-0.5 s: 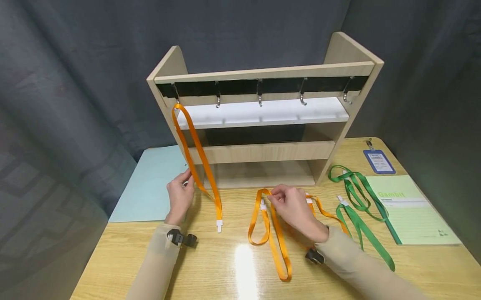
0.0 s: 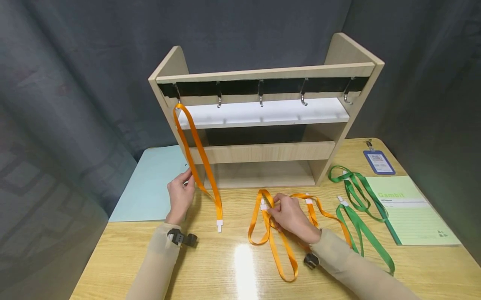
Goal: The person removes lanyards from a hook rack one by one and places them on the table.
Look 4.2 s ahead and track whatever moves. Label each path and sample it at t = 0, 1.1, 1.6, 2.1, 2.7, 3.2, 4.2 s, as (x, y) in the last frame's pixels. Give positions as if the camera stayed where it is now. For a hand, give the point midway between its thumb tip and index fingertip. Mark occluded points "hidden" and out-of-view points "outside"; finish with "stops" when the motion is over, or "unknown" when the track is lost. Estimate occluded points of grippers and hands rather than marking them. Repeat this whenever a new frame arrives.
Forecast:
right hand: (272, 210) (282, 197) (272, 190) (241, 164) (201, 133) (186, 114) unknown

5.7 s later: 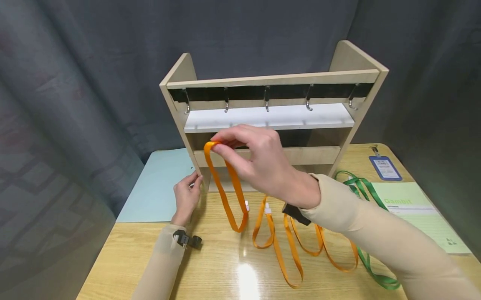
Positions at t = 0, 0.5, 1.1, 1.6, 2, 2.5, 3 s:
orange lanyard with white clip: (228, 187) (232, 216) (232, 237) (227, 244) (228, 241) (229, 240) hidden
right hand: (214, 147) (222, 181) (229, 201) (234, 211) (241, 209) (246, 212) unknown

